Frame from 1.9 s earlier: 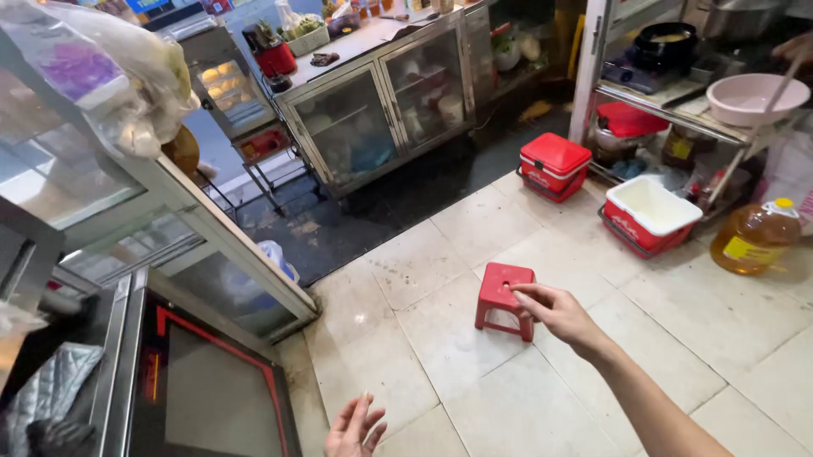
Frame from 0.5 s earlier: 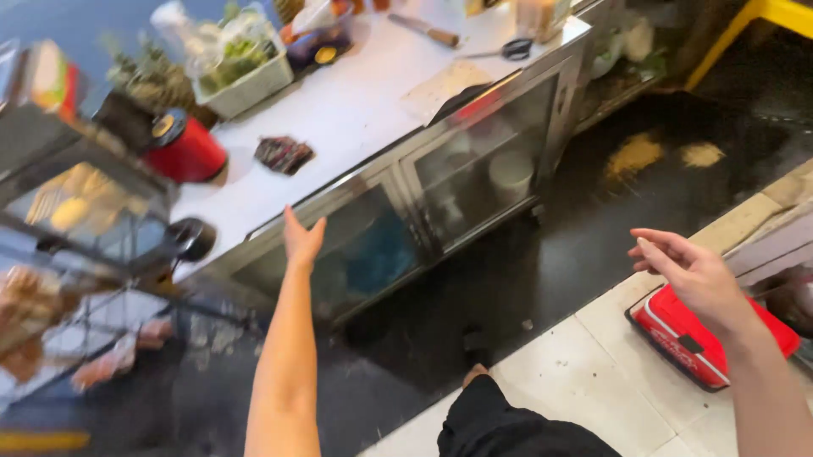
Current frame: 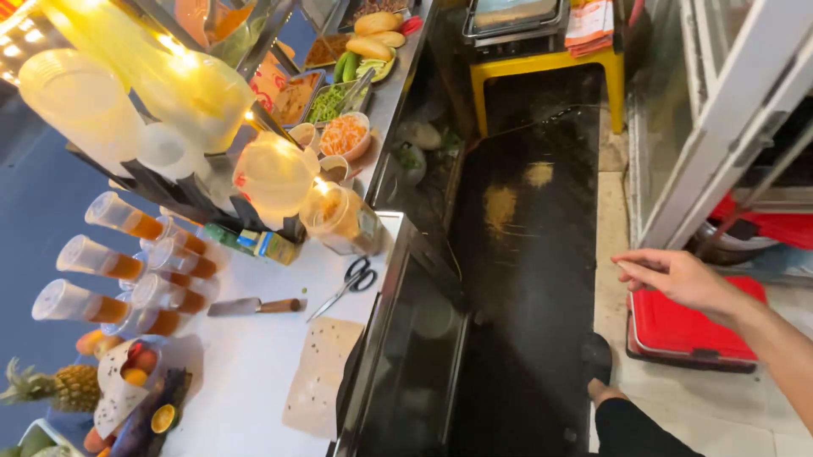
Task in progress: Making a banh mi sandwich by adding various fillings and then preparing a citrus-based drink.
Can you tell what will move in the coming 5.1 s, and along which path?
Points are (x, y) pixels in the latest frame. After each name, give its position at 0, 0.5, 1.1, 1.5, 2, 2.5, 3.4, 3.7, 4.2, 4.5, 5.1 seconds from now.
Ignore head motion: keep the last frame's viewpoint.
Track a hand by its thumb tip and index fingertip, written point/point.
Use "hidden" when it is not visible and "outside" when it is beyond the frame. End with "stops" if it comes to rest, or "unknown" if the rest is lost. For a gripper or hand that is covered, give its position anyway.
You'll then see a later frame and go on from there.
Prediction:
dark patterned cloth: hidden hidden (493, 24) outside outside outside (453, 144) (402, 254) hidden hidden hidden
plump baguette roll: (379, 23) (379, 23) (379, 23) (379, 23) (379, 23) (379, 23) (379, 23) (379, 23) (379, 23) (379, 23) (398, 24)
right hand: (625, 269)/(613, 264) (528, 127)/(517, 134) (512, 28)/(505, 40) outside (468, 13)/(463, 20) (455, 2)/(447, 13) (462, 109)/(456, 116) (439, 110)/(431, 120) (438, 62)/(432, 70) (432, 33)/(428, 41) (413, 16)/(411, 14)

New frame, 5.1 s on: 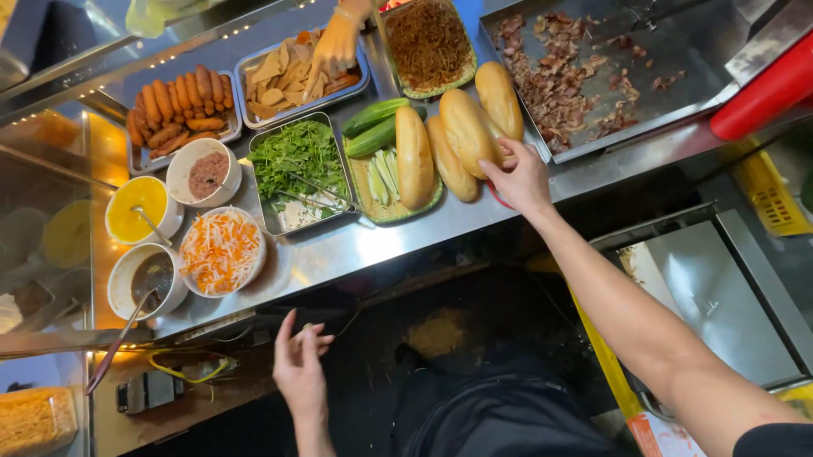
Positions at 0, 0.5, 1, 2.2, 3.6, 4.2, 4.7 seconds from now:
plump baguette roll: (467, 132) (473, 133) (446, 234) (438, 190) (466, 192) (489, 187) (480, 131)
metal tongs: (318, 197) (318, 197) (318, 197) (318, 197) (291, 190) (319, 194) (319, 194)
left hand: (309, 332)/(293, 313) (423, 252)/(415, 225) (399, 227)/(389, 198) (268, 258)/(216, 257) (346, 227)/(327, 160) (295, 263)/(278, 242) (416, 267)/(420, 246)
right hand: (481, 165)/(500, 143) (480, 157)/(503, 133) (468, 244)/(466, 215) (455, 194)/(456, 173) (486, 196)/(488, 177) (515, 194)/(514, 179) (479, 160)/(507, 130)

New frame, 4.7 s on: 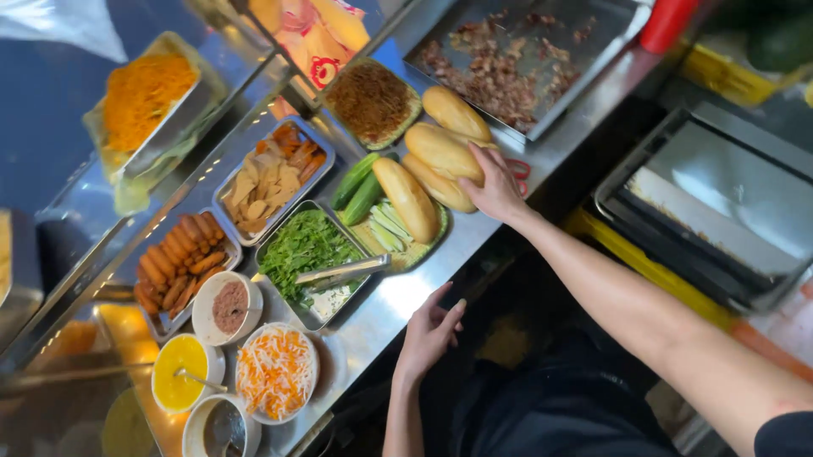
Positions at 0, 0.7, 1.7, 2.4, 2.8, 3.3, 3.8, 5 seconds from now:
plump baguette roll: (446, 152) (434, 174) stops
sandwich baguette roll: (406, 199) (406, 199) (406, 199) (383, 194) (367, 245) (340, 213) (373, 219) (403, 236)
red-handled scissors: (517, 174) (517, 174) (517, 174) (489, 198) (527, 236) (482, 279) (460, 265) (448, 249)
left hand: (463, 306)/(452, 283) (657, 268)/(656, 239) (632, 262)/(632, 227) (407, 212)/(356, 200) (338, 252)/(362, 231) (300, 226)/(327, 196) (332, 232)/(346, 210) (382, 249)/(403, 236)
right hand: (461, 180)/(472, 142) (641, 277)/(631, 276) (599, 271)/(591, 267) (501, 196)/(486, 178) (527, 265)/(531, 244) (482, 299)/(457, 299) (456, 280)/(439, 284) (437, 262)/(435, 280)

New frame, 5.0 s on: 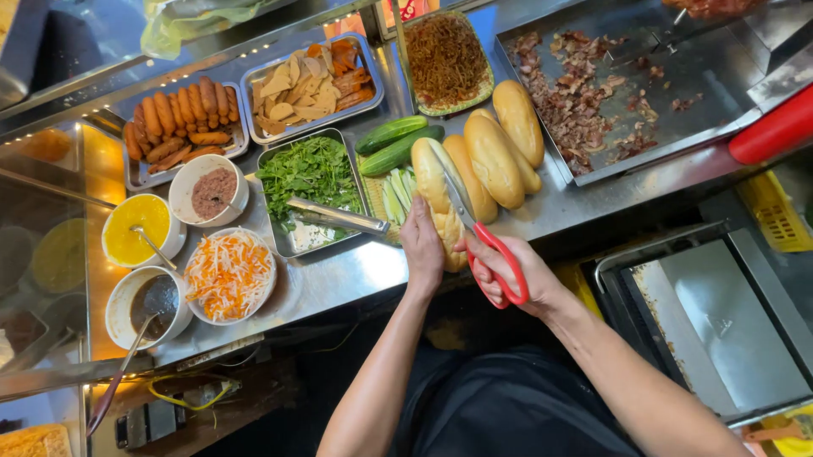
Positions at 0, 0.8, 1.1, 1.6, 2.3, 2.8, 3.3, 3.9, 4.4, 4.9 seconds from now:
sandwich baguette roll: (440, 201) (448, 224) (484, 237) (447, 274) (275, 320) (191, 336) (287, 282) (468, 226) (493, 217) (495, 216)
red-handled scissors: (478, 235) (535, 209) (552, 214) stops
left hand: (421, 200)/(442, 200) (444, 222)/(435, 201) (511, 275)/(465, 222) (431, 305)/(401, 260) (265, 384)/(225, 337) (152, 394)/(120, 346) (270, 309)/(271, 274) (456, 250)/(467, 211) (488, 241)/(472, 190) (487, 247)/(472, 186)
right hand: (475, 238)/(458, 254) (535, 215)/(546, 205) (502, 269)/(496, 194) (471, 281)/(456, 211) (268, 357)/(243, 296) (176, 361)/(154, 301) (279, 309)/(272, 242) (485, 248)/(496, 180) (526, 238)/(522, 168) (525, 237)/(516, 170)

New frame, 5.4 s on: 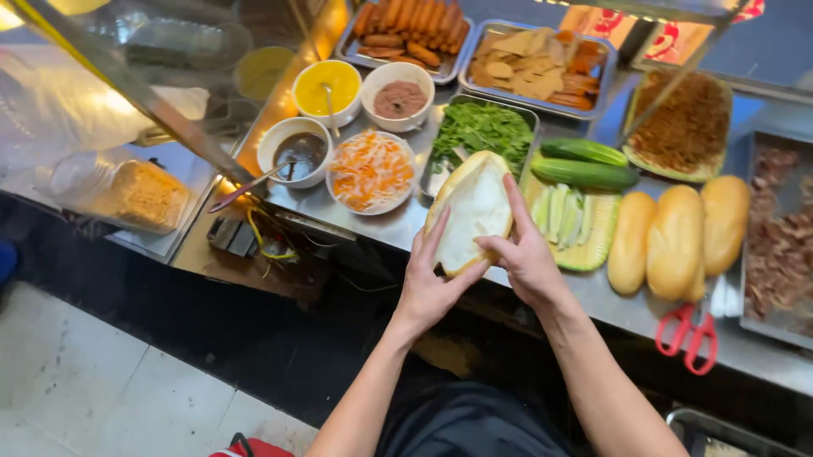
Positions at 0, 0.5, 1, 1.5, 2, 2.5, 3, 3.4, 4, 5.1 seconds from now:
sandwich baguette roll: (471, 213) (263, 163) (270, 130) (286, 111) (290, 96) (296, 67) (288, 73) (286, 99) (289, 90) (311, 101)
metal butter spoon: (332, 109) (367, 108) (372, 81) (367, 95) (376, 89) (369, 91) (345, 131) (355, 81) (325, 93) (329, 23)
metal pâté spoon: (381, 105) (381, 105) (381, 105) (381, 105) (381, 105) (381, 105) (381, 105) (381, 105) (381, 105) (429, 91)
left hand: (479, 267)/(446, 207) (292, 205)/(235, 161) (299, 169)/(241, 126) (313, 148)/(258, 107) (321, 134)/(264, 86) (328, 124)/(265, 60) (318, 124)/(256, 64) (314, 144)/(256, 91) (320, 133)/(261, 80) (331, 141)/(284, 94)
right hand: (483, 244)/(506, 177) (336, 124)/(343, 114) (339, 62)/(341, 59) (352, 63)/(354, 68) (386, 55)/(376, 61) (379, 61)/(374, 68) (369, 126)/(357, 117) (358, 65)/(361, 71) (364, 84)/(357, 89) (427, 100)/(432, 85)

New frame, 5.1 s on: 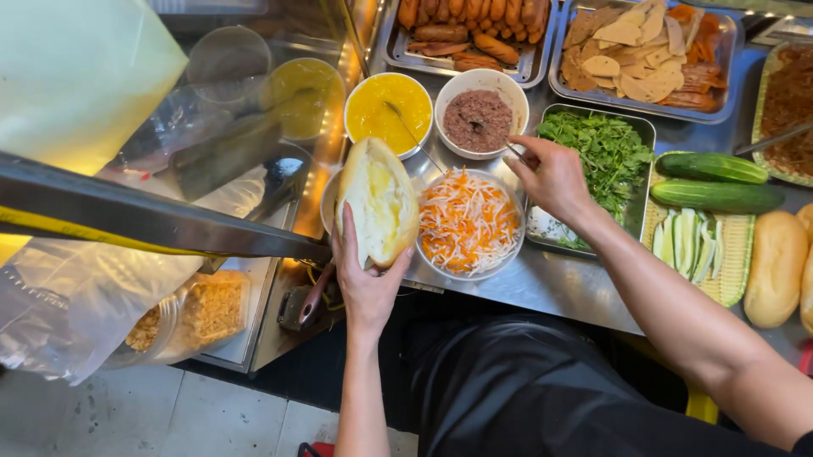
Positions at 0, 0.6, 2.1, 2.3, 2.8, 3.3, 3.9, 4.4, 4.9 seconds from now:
sandwich baguette roll: (379, 203) (398, 189) (424, 129) (427, 134) (423, 155) (401, 177) (424, 154) (449, 167) (737, 294)
metal pâté spoon: (503, 142) (502, 138) (509, 122) (512, 117) (512, 92) (489, 129) (474, 137) (510, 140) (632, 161)
left hand: (410, 252)/(343, 200) (426, 239)/(364, 182) (453, 202)/(391, 126) (452, 208)/(389, 133) (442, 223)/(395, 151) (426, 234)/(368, 170) (449, 215)/(376, 137) (468, 241)/(408, 160) (695, 352)/(702, 260)
right hand: (507, 162)/(510, 139) (501, 151)/(500, 149) (567, 113)/(551, 120) (580, 96)/(563, 102) (557, 79)/(545, 88) (484, 143)/(486, 145) (519, 182)/(508, 168) (517, 144)/(517, 129) outside

